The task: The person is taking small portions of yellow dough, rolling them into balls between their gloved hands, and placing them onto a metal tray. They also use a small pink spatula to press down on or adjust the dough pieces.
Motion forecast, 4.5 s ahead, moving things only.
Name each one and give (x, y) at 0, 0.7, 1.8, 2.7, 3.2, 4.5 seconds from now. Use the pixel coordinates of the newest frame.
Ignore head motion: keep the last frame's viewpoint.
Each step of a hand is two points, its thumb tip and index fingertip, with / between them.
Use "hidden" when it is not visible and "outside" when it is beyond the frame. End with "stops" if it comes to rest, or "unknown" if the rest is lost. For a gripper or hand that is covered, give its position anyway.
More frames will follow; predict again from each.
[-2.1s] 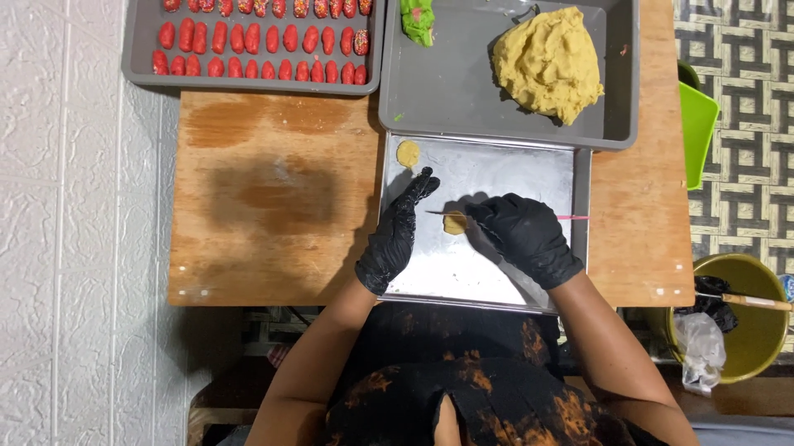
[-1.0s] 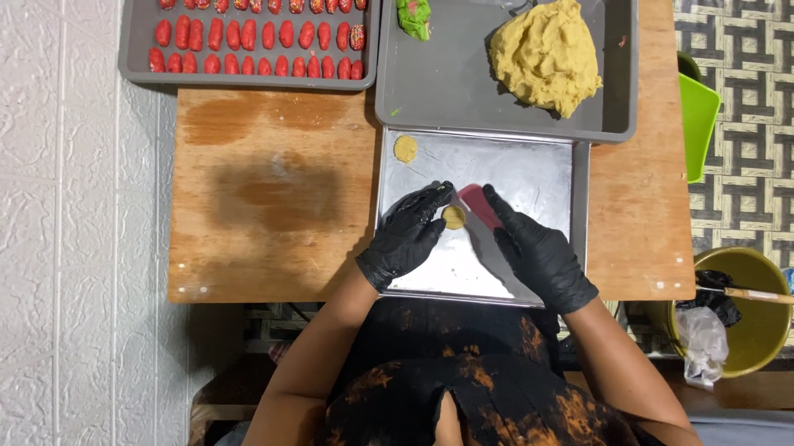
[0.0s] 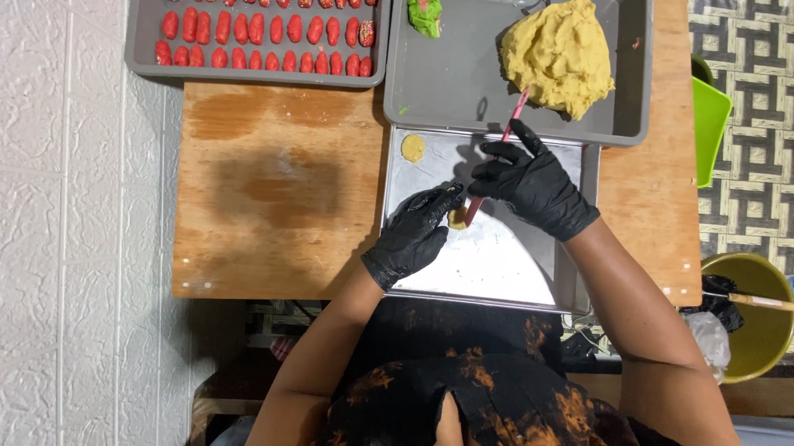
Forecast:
pink spatula: (495, 161) (501, 144) (540, 222) (527, 205) (522, 197) (526, 197)
small yellow dough piece: (458, 218) (460, 218) (458, 219) (454, 221) (452, 222) (448, 193)
left hand: (449, 230)/(461, 191) (447, 230)/(458, 192) (435, 229)/(450, 188) (431, 221)/(445, 175) (431, 217)/(443, 179) (434, 189)/(436, 170)
right hand: (489, 187)/(471, 181) (481, 187)/(463, 180) (495, 222)/(500, 207) (473, 215)/(480, 204) (466, 216)/(467, 205) (501, 200)/(499, 170)

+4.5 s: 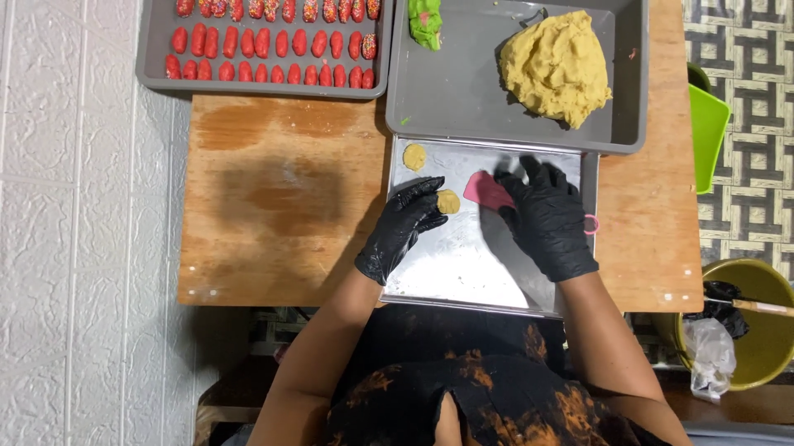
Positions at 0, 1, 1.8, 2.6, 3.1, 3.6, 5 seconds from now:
pink spatula: (524, 204) (509, 206) (509, 206) (509, 206) (509, 206) (493, 219) (484, 54)
small yellow dough piece: (414, 156) (414, 156) (414, 156) (422, 183) (427, 200) (407, 205) (445, 218)
left hand: (434, 197)/(436, 178) (428, 187)/(435, 176) (409, 192)/(416, 163) (393, 185)/(396, 171) (419, 177)/(444, 181) (399, 175)/(433, 176) (406, 161)/(442, 135)
right hand: (500, 208)/(499, 177) (459, 180)/(456, 164) (531, 90)/(538, 51) (406, 191)/(407, 170) (445, 231)/(441, 208) (494, 239)/(495, 208) (425, 240)/(422, 185)

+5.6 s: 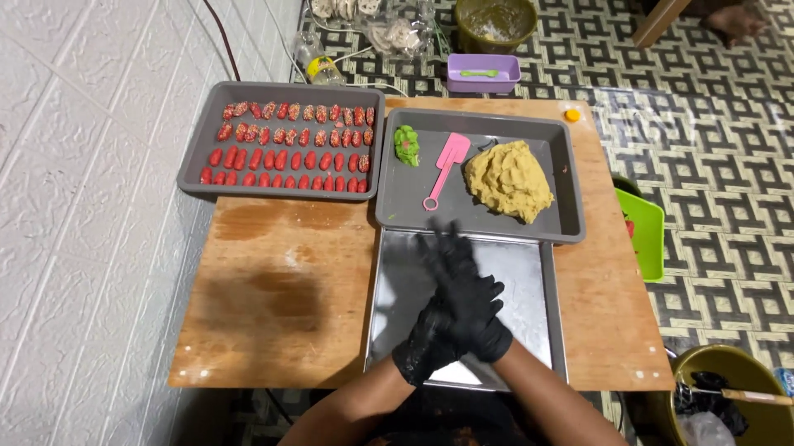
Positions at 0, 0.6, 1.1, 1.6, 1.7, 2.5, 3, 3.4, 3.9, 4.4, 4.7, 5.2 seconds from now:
small yellow dough piece: hidden hidden hidden (435, 279) (434, 280) (441, 275) (456, 277) (484, 228) (515, 174) stops
tiny yellow dough bit: hidden hidden hidden hidden hidden hidden hidden (532, 258) (501, 260) (461, 284) stops
left hand: (407, 271)/(453, 255) (439, 303)/(453, 268) (392, 303)/(384, 296) (430, 269)/(443, 258) (429, 270)/(440, 263) (439, 277)/(436, 260) (469, 285)/(464, 263) (516, 189)/(521, 166) (484, 244)/(497, 235) (460, 274)/(459, 256) (442, 278)/(466, 264) (417, 283)/(454, 282)
right hand: (426, 318)/(418, 240) (418, 412)/(379, 319) (414, 372)/(396, 295) (450, 285)/(452, 271) (440, 297)/(444, 279) (444, 284)/(450, 269) (469, 287)/(476, 276) (532, 261)/(541, 255) (505, 263)/(510, 252) (477, 267)/(472, 249) (400, 353)/(396, 264) (416, 309)/(417, 237)

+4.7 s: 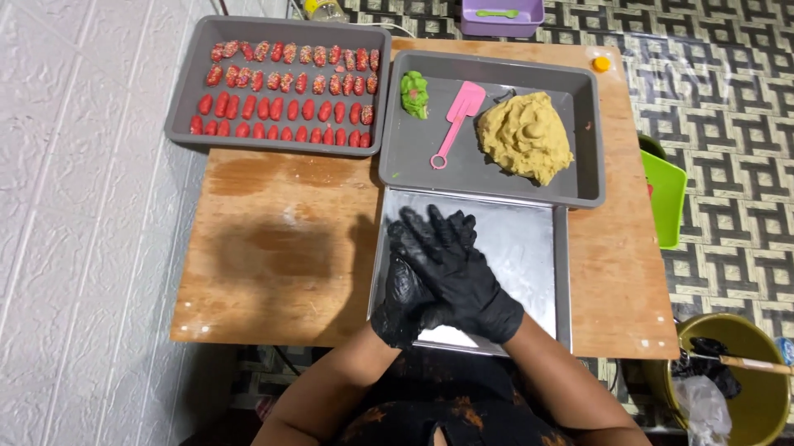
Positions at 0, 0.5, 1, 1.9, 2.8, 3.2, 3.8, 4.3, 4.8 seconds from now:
tiny yellow dough bit: (466, 248) (467, 251) (469, 255) hidden hidden hidden hidden hidden (401, 216)
left hand: (445, 240)/(472, 226) (419, 244)/(458, 244) (390, 238)/(460, 240) (380, 235)/(443, 228) (364, 241)/(439, 232) (356, 244)/(439, 232) (334, 262)/(418, 234) (318, 252)/(384, 227) (328, 246)/(372, 219)
right hand: (399, 315)/(397, 224) (417, 272)/(421, 195) (459, 221)/(460, 156) (441, 294)/(445, 223) (433, 330)/(428, 241) (437, 342)/(431, 244) (452, 267)/(448, 212) (442, 241)/(423, 201) (428, 242)/(428, 205)

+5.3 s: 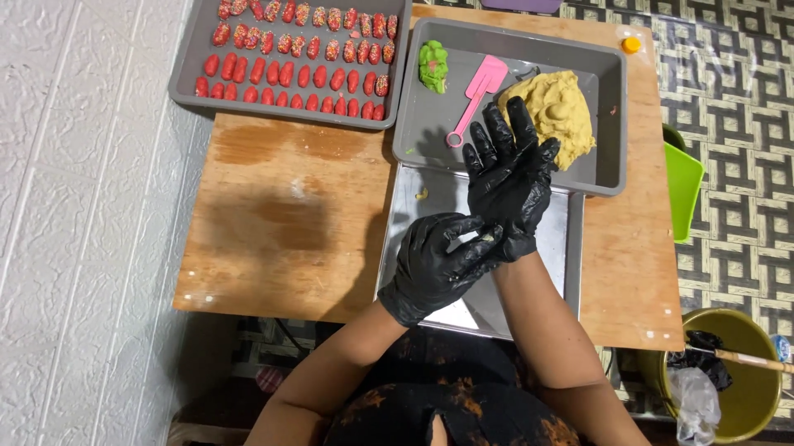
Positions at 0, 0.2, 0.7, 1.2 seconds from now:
left hand: (495, 257)/(498, 242) (497, 263)/(506, 255) (557, 317)/(538, 311) (456, 210)/(476, 212)
right hand: (553, 142)/(516, 108) (537, 135)/(524, 101) (695, 144)/(693, 58) (536, 164)/(561, 151)

